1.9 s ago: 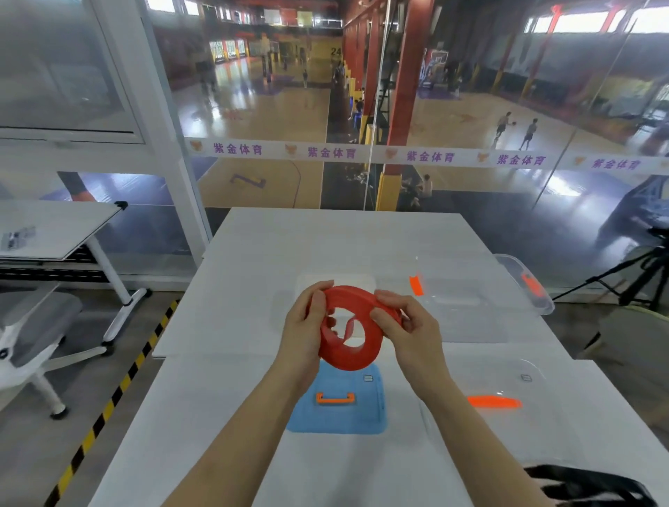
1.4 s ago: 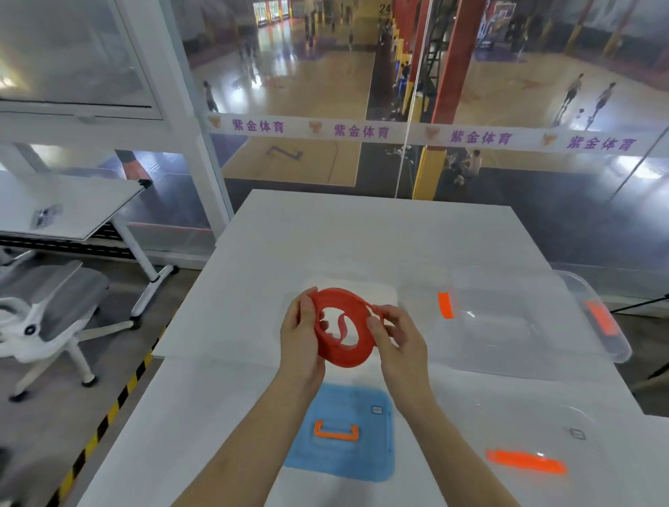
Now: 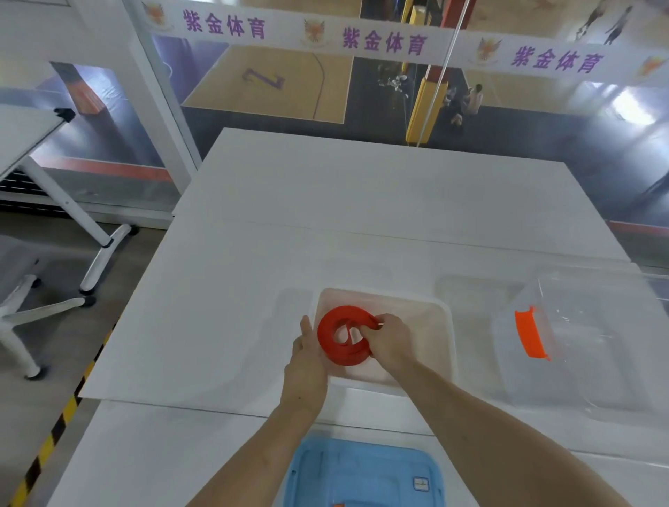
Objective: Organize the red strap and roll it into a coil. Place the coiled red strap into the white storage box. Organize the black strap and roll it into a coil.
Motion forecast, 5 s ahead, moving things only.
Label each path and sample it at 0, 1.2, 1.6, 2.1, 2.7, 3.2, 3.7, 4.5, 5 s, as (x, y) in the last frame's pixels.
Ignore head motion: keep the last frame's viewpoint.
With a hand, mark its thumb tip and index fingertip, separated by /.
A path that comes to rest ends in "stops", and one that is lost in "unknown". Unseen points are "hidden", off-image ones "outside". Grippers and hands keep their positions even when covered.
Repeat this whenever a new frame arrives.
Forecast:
left hand: (324, 339)/(311, 314) (319, 350)/(301, 317) (349, 414)/(343, 373) outside outside outside outside unknown
right hand: (360, 327)/(365, 328) (373, 331)/(379, 320) (428, 408)/(426, 382) outside outside outside outside unknown

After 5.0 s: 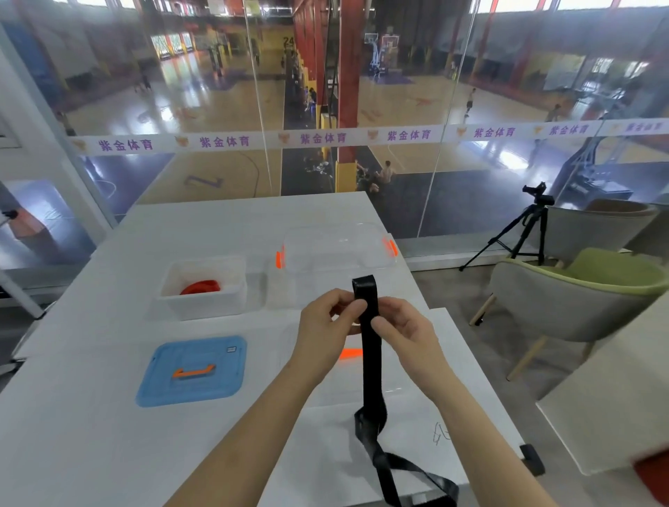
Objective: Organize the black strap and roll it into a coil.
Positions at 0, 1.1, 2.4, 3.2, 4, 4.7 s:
black strap: (372, 397) (382, 370) (354, 354) (361, 335) (372, 317) (374, 319)
left hand: (359, 301)/(363, 307) (343, 256)/(356, 260) (311, 220)/(321, 220) (317, 214)/(336, 209) (324, 263)/(351, 237) (342, 254)/(345, 239)
right hand: (376, 320)/(372, 305) (362, 363)/(367, 354) (370, 339)/(358, 333) (355, 290)/(349, 297) (368, 265)/(367, 276) (365, 280)/(372, 282)

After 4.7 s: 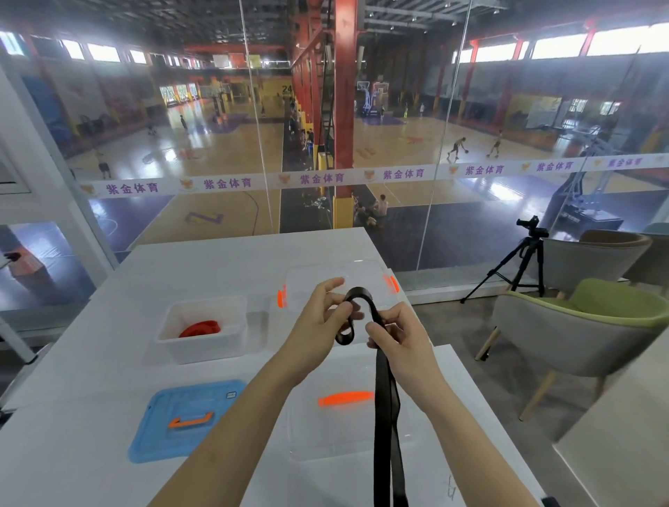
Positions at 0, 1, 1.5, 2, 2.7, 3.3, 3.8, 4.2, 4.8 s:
black strap: (382, 366) (384, 361) (360, 334) (358, 320) (367, 311) (361, 341) (356, 320) (358, 334) (363, 325)
left hand: (347, 299)/(350, 284) (338, 282)/(354, 290) (313, 273)/(337, 271) (308, 280)/(333, 277) (328, 290)/(336, 284) (361, 323)/(356, 317) (333, 286)/(342, 284) (351, 301)/(357, 282) (354, 296)/(370, 285)
right hand: (371, 325)/(378, 326) (369, 330)/(373, 306) (353, 355)/(363, 335) (359, 330)/(363, 317) (376, 324)/(382, 320) (370, 337)/(371, 328) (364, 330)/(373, 320) (371, 323)/(372, 315) (366, 327)/(378, 308)

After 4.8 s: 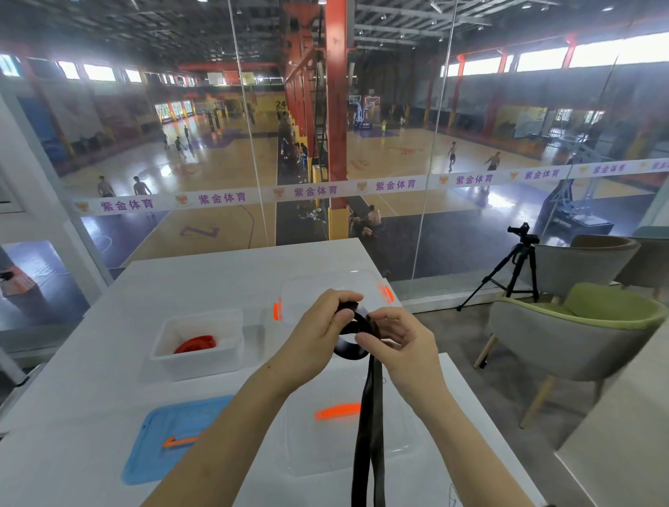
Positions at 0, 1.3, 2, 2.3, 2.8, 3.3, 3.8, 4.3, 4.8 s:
black strap: (355, 335) (348, 333) (353, 322) (351, 319) (358, 314) (359, 312) (363, 329) (365, 324) (370, 332)
left hand: (345, 306)/(361, 296) (346, 309)/(354, 292) (337, 299)/(346, 283) (343, 294)/(351, 291) (335, 296)/(345, 286) (339, 283)/(354, 263) (361, 302)/(373, 280) (338, 293)/(353, 285) (367, 309)/(376, 303)
right hand: (358, 337)/(369, 318) (361, 327)/(362, 307) (371, 328)/(376, 314) (364, 319)/(372, 300) (378, 322)/(389, 304) (374, 318)/(385, 299) (379, 328)/(384, 311) (381, 340)/(389, 320) (384, 335)/(388, 318)

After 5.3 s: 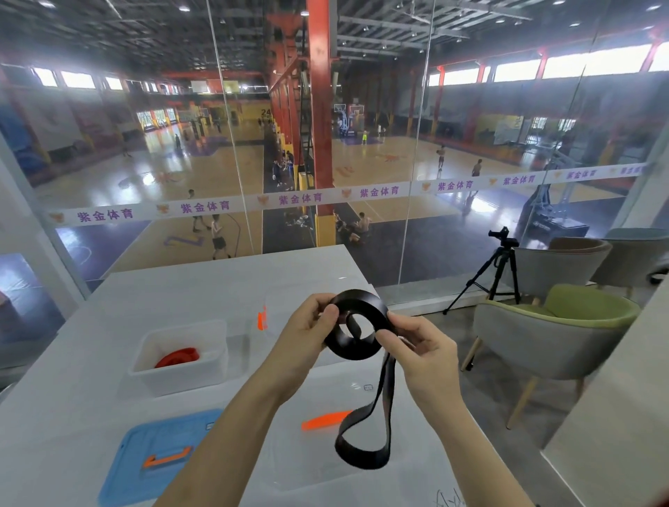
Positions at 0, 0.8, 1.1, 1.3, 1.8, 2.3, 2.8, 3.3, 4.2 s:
black strap: (356, 328) (347, 329) (347, 343) (347, 356) (338, 345) (337, 355) (330, 346) (340, 361) (287, 361)
left hand: (334, 304)/(347, 300) (316, 301)/(336, 297) (333, 315)/(345, 294) (339, 323)/(355, 311) (305, 317)/(319, 314) (322, 328)/(334, 311) (298, 321)/(311, 305) (327, 332)/(334, 316) (269, 348)/(289, 347)
right hand: (380, 335)/(386, 317) (370, 345)/(376, 327) (365, 343)/(367, 326) (359, 344)/(362, 332) (360, 345)/(362, 328) (353, 353)/(357, 331) (354, 348)/(356, 334) (358, 351)/(356, 330) (313, 364)/(326, 340)

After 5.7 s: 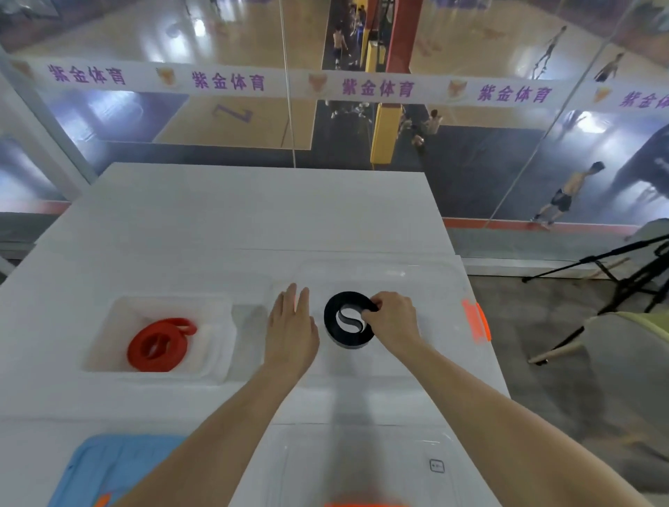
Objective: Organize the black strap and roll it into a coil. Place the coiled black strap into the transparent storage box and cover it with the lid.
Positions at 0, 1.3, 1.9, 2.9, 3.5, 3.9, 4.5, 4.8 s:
black strap: (350, 319) (330, 326) stops
transparent lid with orange handle: (364, 491) (364, 491) (364, 491) (365, 502) (382, 479) (387, 352) (379, 304) (378, 306)
left hand: (307, 319)/(301, 290) (315, 320)/(296, 290) (315, 341)/(308, 306) outside/(283, 503) outside (302, 396)/(281, 365) (326, 327)/(294, 296) (322, 331)/(295, 299)
right hand: (369, 315)/(367, 312) (338, 318)/(351, 316) (356, 313)/(357, 310) outside outside (488, 397)/(505, 378) (446, 329)/(464, 314) (447, 329)/(463, 312)

